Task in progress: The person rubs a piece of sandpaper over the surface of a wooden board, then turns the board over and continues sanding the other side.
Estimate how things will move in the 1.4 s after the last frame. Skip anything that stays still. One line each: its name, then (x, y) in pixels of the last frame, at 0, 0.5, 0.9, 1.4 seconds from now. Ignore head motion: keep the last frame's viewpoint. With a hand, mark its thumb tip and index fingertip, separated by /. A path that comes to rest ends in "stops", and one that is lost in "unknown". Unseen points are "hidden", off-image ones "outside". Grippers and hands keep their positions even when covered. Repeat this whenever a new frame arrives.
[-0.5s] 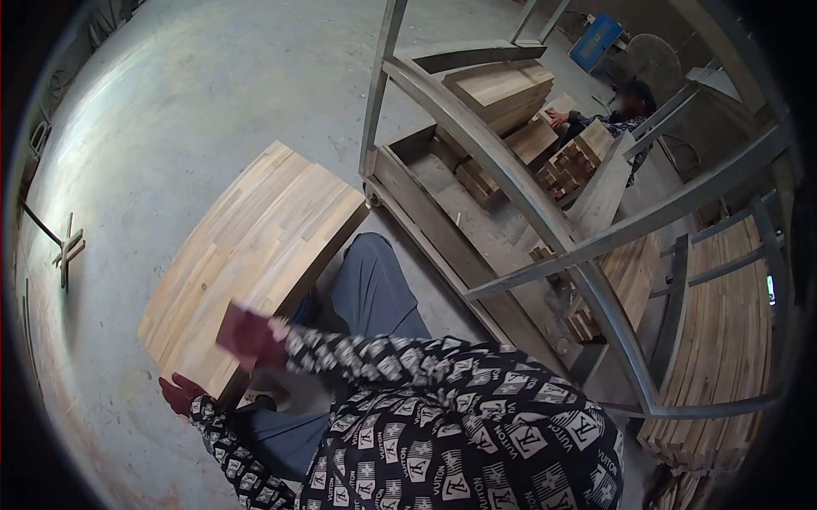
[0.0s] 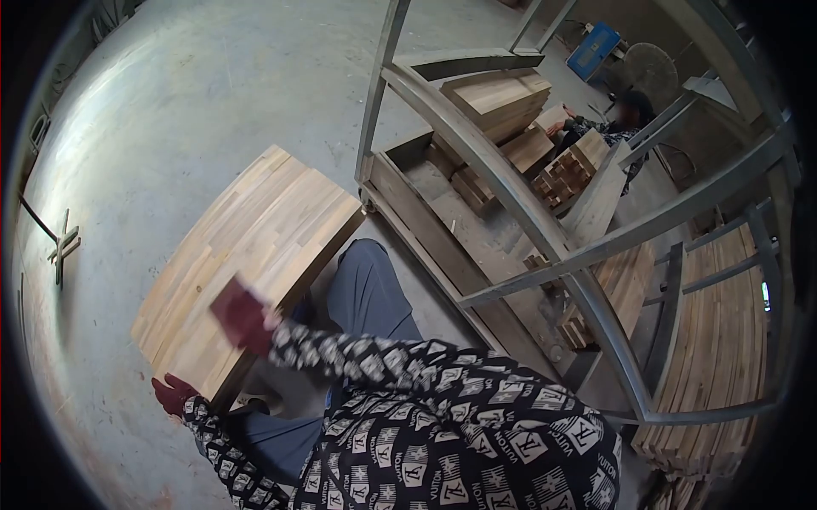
reddish-brown sandpaper sheet: (239, 307) (297, 230) (226, 346) (262, 270)
right hand: (247, 323)/(239, 306) (291, 264)/(285, 240) (242, 367)/(230, 351) (260, 299)/(254, 277)

